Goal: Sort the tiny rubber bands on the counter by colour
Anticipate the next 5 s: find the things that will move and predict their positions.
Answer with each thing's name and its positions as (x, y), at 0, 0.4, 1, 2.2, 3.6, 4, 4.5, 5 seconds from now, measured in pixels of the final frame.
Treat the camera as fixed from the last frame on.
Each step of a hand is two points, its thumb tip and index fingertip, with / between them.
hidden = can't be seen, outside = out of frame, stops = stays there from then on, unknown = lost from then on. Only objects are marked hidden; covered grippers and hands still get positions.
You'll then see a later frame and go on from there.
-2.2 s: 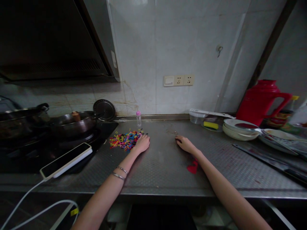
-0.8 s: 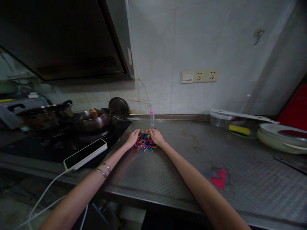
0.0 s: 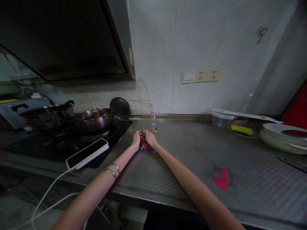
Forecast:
pile of colourful tiny rubber bands: (144, 141) (145, 142) (173, 138) (184, 143) stops
left hand: (139, 132)/(143, 131) (141, 132)/(146, 130) (166, 127)/(170, 125) (147, 137)/(149, 139) unknown
right hand: (146, 130)/(144, 134) (147, 131)/(143, 133) (174, 126)/(169, 129) (156, 161)/(156, 144) (166, 135)/(166, 135) (180, 135)/(179, 133) (178, 131)/(177, 131) (178, 132)/(176, 131)

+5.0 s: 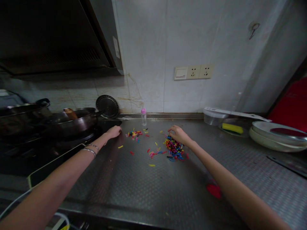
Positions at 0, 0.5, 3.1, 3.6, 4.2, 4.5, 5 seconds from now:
left hand: (119, 133)/(121, 133) (130, 131)/(131, 132) (152, 123)/(157, 121) (158, 124)/(161, 124) (118, 149)/(120, 147) (121, 149)/(121, 149) (129, 152)/(130, 152)
right hand: (170, 133)/(168, 132) (164, 132)/(160, 129) (161, 122)/(157, 120) (172, 127)/(168, 125) (153, 164)/(148, 159) (151, 157)/(146, 157) (151, 161)/(147, 155)

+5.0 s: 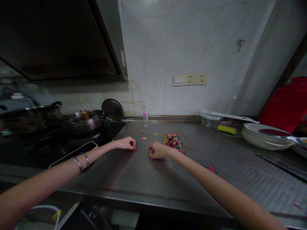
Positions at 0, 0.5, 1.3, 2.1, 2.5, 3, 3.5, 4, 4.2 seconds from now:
left hand: (133, 149)/(134, 149) (134, 151)/(136, 152) (152, 150)/(152, 145) (158, 142)/(159, 142) (145, 132)/(147, 129) (142, 133)/(146, 134) (150, 134)/(153, 133) (143, 139)/(146, 137) (145, 140)/(147, 138)
right hand: (153, 157)/(149, 152) (158, 150)/(154, 151) (160, 157)/(155, 149) (166, 142)/(163, 143) (169, 134)/(166, 130) (157, 135)/(155, 136) (161, 133)/(159, 134) (169, 136)/(165, 134) (160, 141)/(155, 137)

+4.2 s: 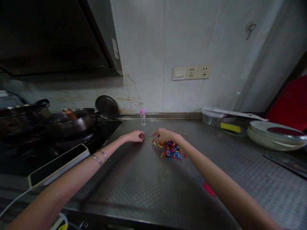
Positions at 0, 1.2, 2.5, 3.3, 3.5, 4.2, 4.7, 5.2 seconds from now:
pile of colourful tiny rubber bands: (172, 149) (173, 146) (176, 140) (174, 143) (174, 142) (169, 144) stops
left hand: (141, 141)/(144, 138) (156, 136)/(159, 135) (174, 155)/(179, 151) (163, 141)/(165, 135) (169, 149)/(171, 142) (165, 145)/(169, 140) (163, 144)/(166, 142) (159, 133)/(163, 134)
right hand: (158, 142)/(153, 137) (174, 137)/(172, 134) (177, 132)/(172, 128) (174, 134)/(172, 132) (178, 142)/(178, 138) (173, 142)/(168, 141) (181, 138)/(180, 139) (177, 134)/(175, 133)

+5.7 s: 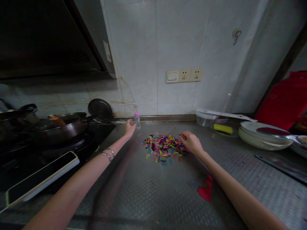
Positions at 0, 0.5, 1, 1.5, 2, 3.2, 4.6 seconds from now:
small clear bottle with pink cap: (137, 120) (138, 120) (144, 118) (159, 119) (161, 121) stops
left hand: (135, 125)/(134, 121) (142, 122)/(138, 119) (147, 120)/(145, 119) (161, 121)/(159, 120) (164, 124)/(162, 121) (155, 122)/(151, 117) (149, 155)/(147, 156)
right hand: (182, 137)/(179, 136) (184, 137)/(181, 136) (184, 138)/(182, 137) (183, 138)/(181, 138) (184, 138)/(182, 137) (185, 137)/(183, 137) (168, 159)/(166, 159)

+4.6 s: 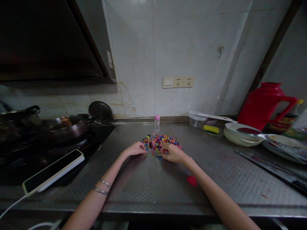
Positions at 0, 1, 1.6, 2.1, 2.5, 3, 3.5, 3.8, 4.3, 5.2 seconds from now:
left hand: (147, 152)/(145, 154) (143, 154)/(144, 156) (143, 150)/(143, 151) (143, 146)/(143, 147) (144, 144)/(144, 146) (145, 148)/(146, 147) (148, 153)/(148, 154) (148, 154)/(148, 154) (147, 152)/(148, 153) (152, 152)/(153, 154)
right hand: (163, 154)/(162, 155) (163, 154)/(162, 154) (153, 155)/(156, 154) (155, 154)/(155, 155) (154, 152)/(154, 153) (150, 158)/(147, 155) (164, 152)/(159, 150) (164, 156)/(159, 154) (163, 160)/(158, 158) (165, 156)/(162, 154)

